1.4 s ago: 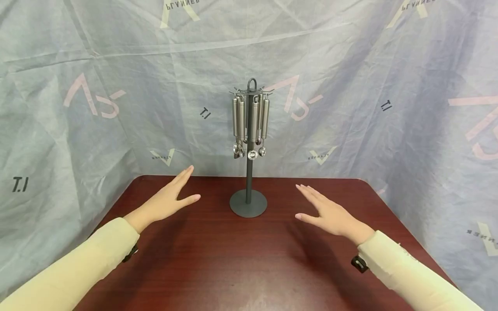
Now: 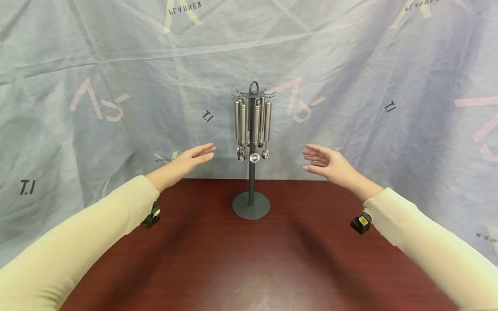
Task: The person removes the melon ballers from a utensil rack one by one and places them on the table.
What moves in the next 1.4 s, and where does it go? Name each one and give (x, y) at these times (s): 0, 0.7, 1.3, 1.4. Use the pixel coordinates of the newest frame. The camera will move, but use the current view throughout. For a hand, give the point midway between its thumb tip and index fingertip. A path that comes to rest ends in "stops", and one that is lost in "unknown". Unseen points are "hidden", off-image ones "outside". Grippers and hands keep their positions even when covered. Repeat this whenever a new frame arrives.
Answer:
left hand: (216, 148) (221, 116) (228, 96) (230, 93)
right hand: (307, 156) (297, 139) (287, 129) (285, 128)

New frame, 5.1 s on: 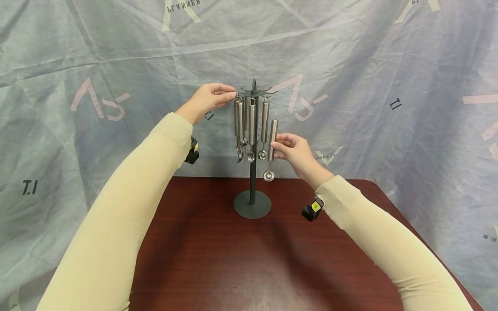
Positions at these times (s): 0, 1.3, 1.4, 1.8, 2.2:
steel melon baller: (272, 148) (257, 166) (255, 168) (248, 179) (245, 186)
right hand: (275, 141) (259, 160) (257, 162) (251, 173) (248, 180)

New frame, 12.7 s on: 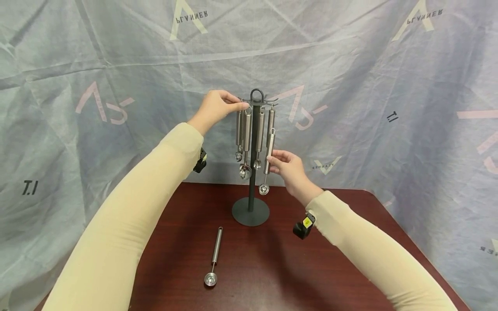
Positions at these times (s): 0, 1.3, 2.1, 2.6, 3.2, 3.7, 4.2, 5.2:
steel melon baller: (268, 161) (261, 192) (258, 203) (256, 207) (254, 211) (251, 217) (245, 225) (237, 246)
right hand: (271, 155) (263, 186) (260, 196) (257, 200) (256, 204) (253, 209) (247, 215) (240, 236)

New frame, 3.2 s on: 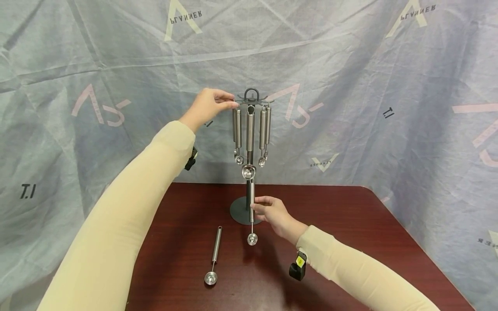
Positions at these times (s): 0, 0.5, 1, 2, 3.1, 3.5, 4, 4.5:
steel melon baller: (252, 210) (249, 216) (242, 224) (235, 245) (227, 253) stops
right hand: (254, 203) (251, 208) (245, 215) (238, 235) (230, 245) stops

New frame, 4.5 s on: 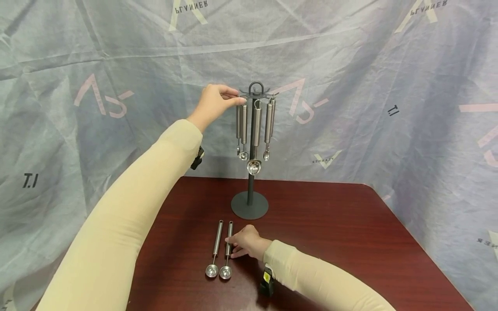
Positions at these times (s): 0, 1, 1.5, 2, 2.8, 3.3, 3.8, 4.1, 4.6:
right hand: (231, 240) (241, 205) (253, 176) (274, 143) (280, 123) (275, 117) (279, 115) (282, 115) (284, 121)

